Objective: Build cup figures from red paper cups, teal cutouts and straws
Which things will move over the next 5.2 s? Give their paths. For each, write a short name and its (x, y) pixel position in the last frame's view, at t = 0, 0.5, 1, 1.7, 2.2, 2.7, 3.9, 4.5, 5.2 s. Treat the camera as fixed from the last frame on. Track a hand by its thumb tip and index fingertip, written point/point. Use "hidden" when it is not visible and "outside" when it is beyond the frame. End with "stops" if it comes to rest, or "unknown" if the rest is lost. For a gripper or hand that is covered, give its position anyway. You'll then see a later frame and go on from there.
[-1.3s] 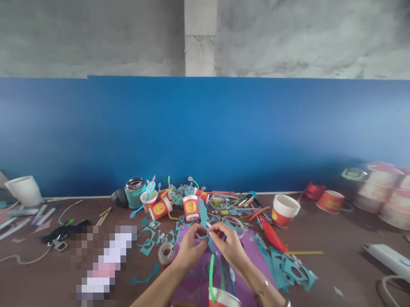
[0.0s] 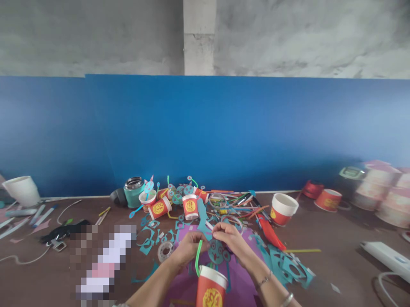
red paper cup with green straw and teal face: (211, 288) (210, 287) (210, 287) (210, 284) (211, 280) (210, 258) (193, 228) (205, 221) (203, 216)
left hand: (215, 245)/(207, 249) (215, 245)/(207, 250) (214, 245)/(207, 249) (213, 241)/(206, 246) (210, 237)/(203, 242) unknown
right hand: (214, 235)/(213, 236) (214, 234)/(213, 235) (213, 234)/(212, 235) (210, 235)/(211, 230) (212, 225)/(211, 222) (217, 220)/(218, 227) (215, 253)/(204, 251) (218, 250)/(206, 243) (221, 244)/(206, 225)

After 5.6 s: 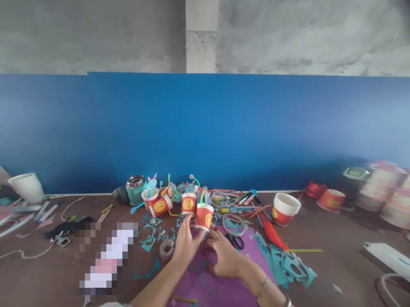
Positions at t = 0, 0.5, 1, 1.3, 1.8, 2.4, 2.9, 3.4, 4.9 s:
red paper cup with green straw and teal face: (204, 217) (205, 216) (205, 220) (206, 222) (207, 224) (206, 223) (204, 224) (207, 221) (208, 233)
small teal round cutout: (208, 266) (211, 244) (214, 226) (220, 219) (210, 229) (201, 228) hidden hidden (201, 222)

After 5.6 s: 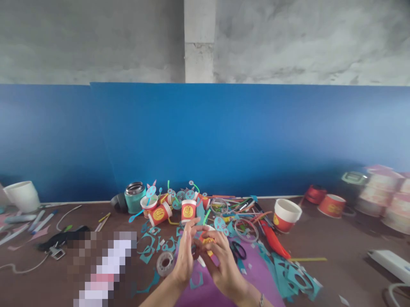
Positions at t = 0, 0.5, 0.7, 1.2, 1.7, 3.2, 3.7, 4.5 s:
small teal round cutout: (203, 230) (204, 230) (204, 230) (209, 232) stops
left hand: (188, 229)/(197, 221) (196, 233)/(205, 225) (200, 232)/(206, 240) (204, 234)/(206, 240) (205, 240)/(210, 243) (205, 237)/(208, 243) (206, 237)/(210, 244) (204, 236)/(206, 241)
right hand: (205, 252)/(202, 255) (209, 252)/(205, 253) (217, 245)/(216, 242) (216, 239)/(213, 240) (215, 236)/(212, 240) (217, 235)/(214, 238) (214, 238)/(210, 245) (217, 236)/(214, 236)

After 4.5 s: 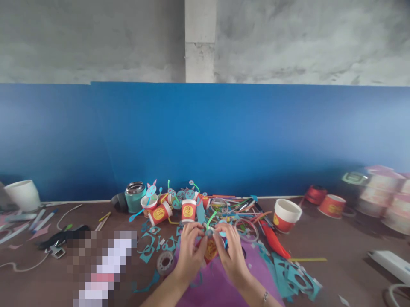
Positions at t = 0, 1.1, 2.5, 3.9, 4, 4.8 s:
small teal round cutout: (209, 232) (210, 233) (208, 236) (218, 209) (217, 210) (215, 212)
left hand: (204, 236)/(206, 241) (206, 239)/(209, 242) (205, 236)/(207, 242) (211, 253)/(204, 224) (212, 254)/(205, 225) (212, 255)/(208, 227)
right hand: (217, 236)/(214, 236) (214, 239)/(209, 241) (215, 240)/(212, 240) (221, 211)/(217, 210) (220, 211)/(216, 211) (217, 212)/(216, 213)

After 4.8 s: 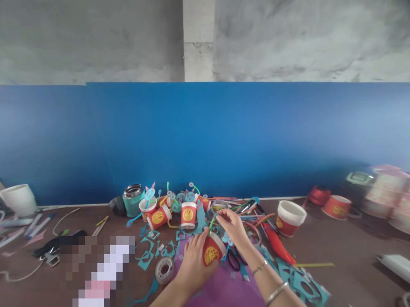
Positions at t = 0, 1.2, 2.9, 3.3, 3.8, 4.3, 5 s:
red paper cup with green straw and teal face: (212, 251) (212, 250) (182, 225) (179, 225) (183, 226) (197, 237) (206, 232)
left hand: (213, 261)/(208, 230) (213, 261)/(209, 230) (191, 227)/(174, 215) (187, 224)/(172, 214) (190, 227)/(174, 217) (198, 237)/(180, 220) (197, 238)/(199, 247)
right hand: (218, 216)/(217, 216) (218, 216)/(218, 218) (209, 268)/(203, 271) (212, 252)/(210, 252) (211, 242)/(208, 245) (219, 222)/(218, 226) (218, 229)/(216, 230)

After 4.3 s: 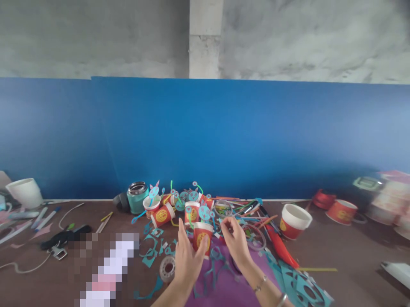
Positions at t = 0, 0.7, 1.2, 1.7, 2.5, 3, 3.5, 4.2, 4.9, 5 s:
red paper cup with green straw and teal face: (203, 239) (217, 234) stops
thin white tape roll: (254, 237) (254, 237) (239, 223) (226, 214) (224, 219) (228, 228) (225, 230) hidden hidden hidden
left hand: (202, 236)/(184, 219) (201, 238)/(202, 246) (205, 239)/(207, 245) (221, 242)/(226, 249) (216, 231)/(220, 238) (217, 224)/(207, 233) (218, 230)/(216, 230) (215, 231)/(213, 238) (216, 223)/(208, 223) (217, 223)/(209, 224)
right hand: (223, 223)/(221, 227) (222, 230)/(219, 230) (243, 231)/(240, 234) (229, 224)/(223, 222) (232, 232)/(225, 232) (227, 229)/(225, 234) (226, 233)/(219, 232) (223, 231)/(223, 237) (229, 225)/(225, 225) (224, 223)/(223, 226)

